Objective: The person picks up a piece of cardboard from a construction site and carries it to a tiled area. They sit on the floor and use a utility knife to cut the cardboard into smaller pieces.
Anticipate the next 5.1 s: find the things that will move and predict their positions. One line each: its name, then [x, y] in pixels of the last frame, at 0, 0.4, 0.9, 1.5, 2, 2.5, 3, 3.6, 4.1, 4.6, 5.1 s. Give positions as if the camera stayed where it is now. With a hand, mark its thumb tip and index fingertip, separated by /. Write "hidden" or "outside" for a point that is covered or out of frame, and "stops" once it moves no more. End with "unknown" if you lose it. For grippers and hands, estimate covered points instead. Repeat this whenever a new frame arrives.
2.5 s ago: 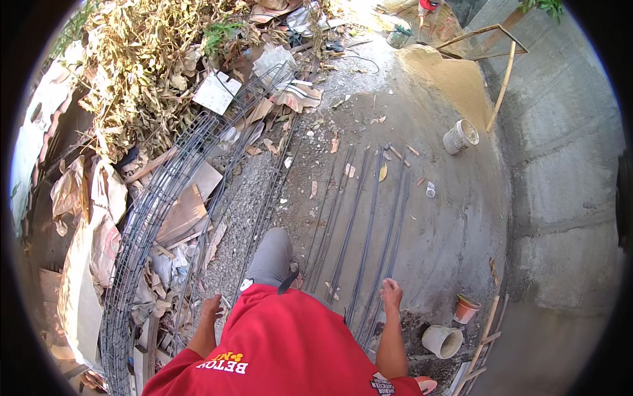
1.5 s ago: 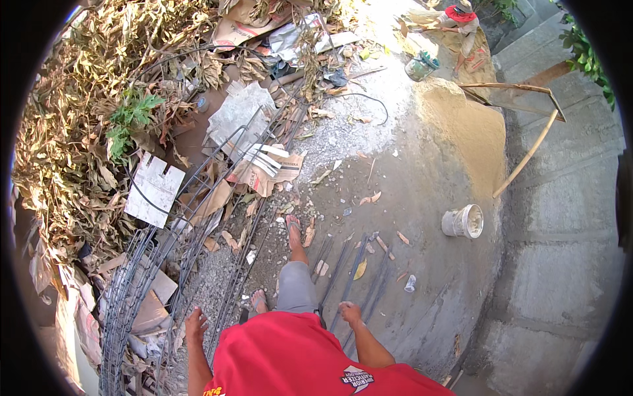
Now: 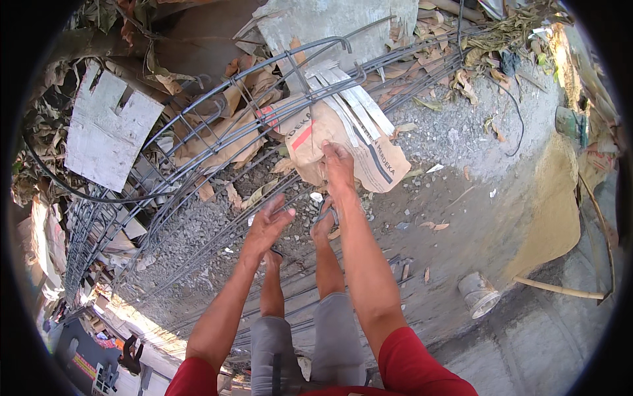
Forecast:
brown cement bag paper sheet: [331, 147] [325, 138] [338, 156] [325, 203] [332, 243] [235, 243] [163, 309] [162, 375] [183, 388] [186, 392] [169, 383]
left hand: [293, 211]/[281, 196] [306, 159]/[297, 155] [276, 173]/[272, 175] [276, 235]/[273, 235] [237, 265]/[239, 258] [195, 345]/[214, 314] [144, 364]/[146, 347] [160, 389]/[159, 382] [184, 395]/[185, 389] outside [179, 391]/[182, 388]
right hand: [326, 142]/[321, 144] [343, 140]/[351, 124] [383, 87]/[389, 88] [425, 161]/[429, 163] [499, 199]/[498, 209] [392, 282]/[404, 235] [141, 289]/[139, 233] [155, 365]/[149, 361] [170, 375]/[169, 375] [174, 381]/[176, 382] [157, 374]/[159, 375]

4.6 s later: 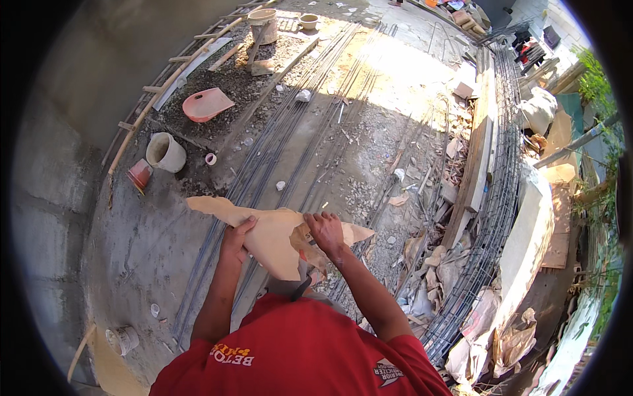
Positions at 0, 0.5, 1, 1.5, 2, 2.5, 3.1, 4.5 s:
brown cement bag paper sheet: [279, 238] [329, 156] [378, 89] [426, 54] [481, 80] [471, 51] [461, 27] outside
crumpled torn brown paper piece: hidden hidden hidden hidden [325, 32] [351, 31] [379, 17] outside
left hand: [253, 219]/[253, 213] [304, 136]/[300, 137] [325, 70]/[322, 74] [308, 32]/[306, 35] [313, 30]/[307, 34] [349, 24]/[340, 26] [371, 11]/[370, 13] outside
right hand: [311, 226]/[308, 217] [360, 146]/[356, 138] [445, 103]/[442, 100] [465, 68]/[466, 69] [494, 88]/[495, 94] [460, 71]/[461, 77] [457, 25]/[458, 28] outside

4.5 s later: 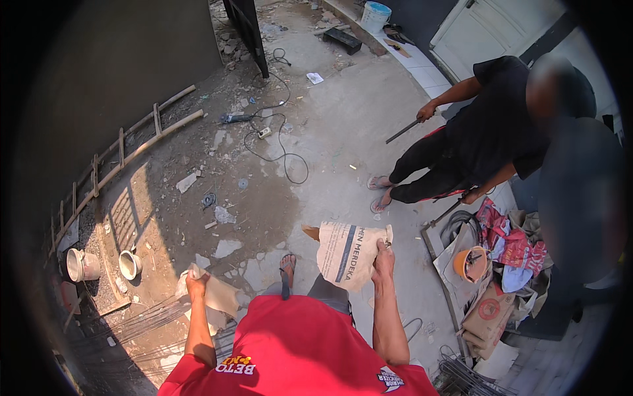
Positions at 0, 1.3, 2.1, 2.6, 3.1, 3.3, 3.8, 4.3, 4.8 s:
brown cement bag paper sheet: [348, 253] [424, 87] [414, 40] hidden hidden hidden hidden hidden [396, 63]
crumpled torn brown paper piece: [213, 297] [337, 20] [332, 7] [342, 21] [372, 45] [373, 49] [368, 90] [355, 110] [379, 42]
left hand: [199, 275]/[189, 269] [306, 45]/[297, 45] [326, 24]/[317, 29] [345, 37]/[340, 43] [380, 52]/[378, 59] [375, 55]/[372, 61] [374, 93]/[374, 100] [367, 114]/[373, 127] [338, 50]/[328, 55]
right hand: [371, 238]/[366, 234] [437, 81]/[437, 85] [409, 38]/[409, 41] [365, 13]/[365, 17] [376, 24]/[377, 27] [376, 27]/[376, 30] [375, 52]/[374, 54] [378, 70]/[377, 72] [392, 60]/[393, 61]

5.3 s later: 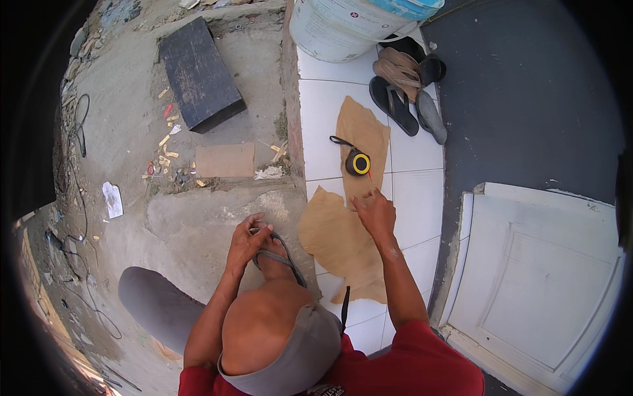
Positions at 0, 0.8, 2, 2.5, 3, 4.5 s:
brown cement bag paper sheet: [341, 246] [341, 246] [349, 236] [345, 226] [340, 224] [321, 243]
slim orange utility knife: hidden hidden hidden [373, 144] [348, 177] [314, 200]
yellow and black tape measure: [358, 163] [347, 164] [364, 144] stops
oblong brown paper piece: [362, 147] [351, 149] [368, 132] stops
left hand: [271, 227]/[263, 214] [311, 229]/[299, 208] [308, 201]/[300, 193] [304, 191]/[293, 173] [301, 179]/[294, 163] [293, 202]/[286, 201]
right hand: [351, 201]/[369, 191] [334, 176]/[346, 154] [373, 133]/[374, 128] [372, 146]/[374, 141] [343, 167]/[344, 166] [300, 203]/[301, 201]

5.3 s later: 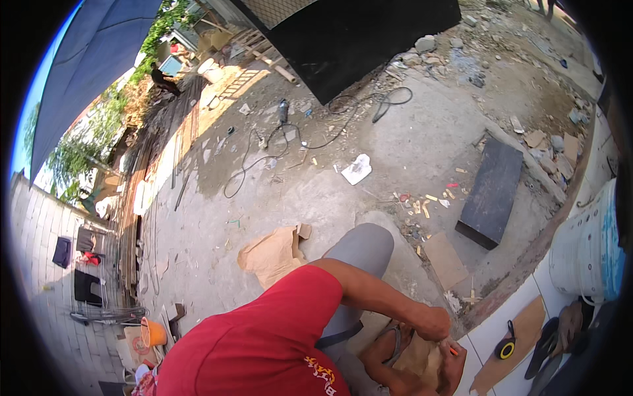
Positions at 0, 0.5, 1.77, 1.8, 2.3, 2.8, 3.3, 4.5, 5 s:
brown cement bag paper sheet: [420, 361] [417, 352] [413, 345] [415, 348] [432, 362] [435, 347] [434, 344] [427, 353] [439, 346]
slim orange utility knife: [452, 349] [455, 344] hidden hidden [467, 352] [470, 345] [468, 341] [468, 309] hidden
left hand: [428, 337]/[427, 331] [427, 340]/[429, 332] [428, 295]/[422, 294] [428, 286]/[422, 286] [451, 286]/[465, 269] [440, 320]/[435, 315] [447, 325]/[446, 316] [449, 320]/[440, 314] [437, 293]/[427, 296]
right hand: [439, 344]/[435, 345] [434, 339]/[432, 338] [427, 331]/[435, 331] [429, 333]/[437, 333] [451, 351]/[459, 347] [456, 337]/[466, 340] [460, 333]/[461, 336] [457, 316]/[458, 318] [498, 345]/[494, 347]

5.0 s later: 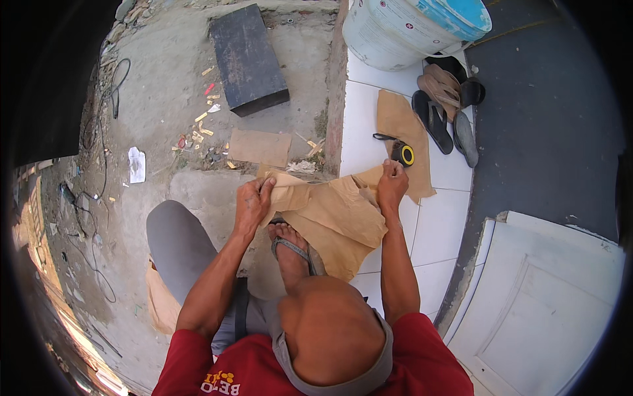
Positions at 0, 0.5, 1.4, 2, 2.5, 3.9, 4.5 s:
brown cement bag paper sheet: [331, 213] [389, 207] [374, 213] [344, 229] [335, 221] [295, 183] [295, 160]
slim orange utility knife: hidden hidden [432, 179] [342, 185] [348, 186] [351, 197] hidden
left hand: [275, 178]/[270, 188] [231, 160]/[235, 164] [354, 210]/[348, 204] [325, 210]/[313, 203] [332, 212]/[319, 208] [243, 147]/[248, 151] [291, 184]/[288, 190]
right hand: [387, 160]/[385, 165] [463, 208]/[461, 211] [410, 177]/[420, 172] [330, 206]/[334, 199] [340, 203]/[343, 203] [338, 191]/[339, 194] [315, 218]/[313, 221]

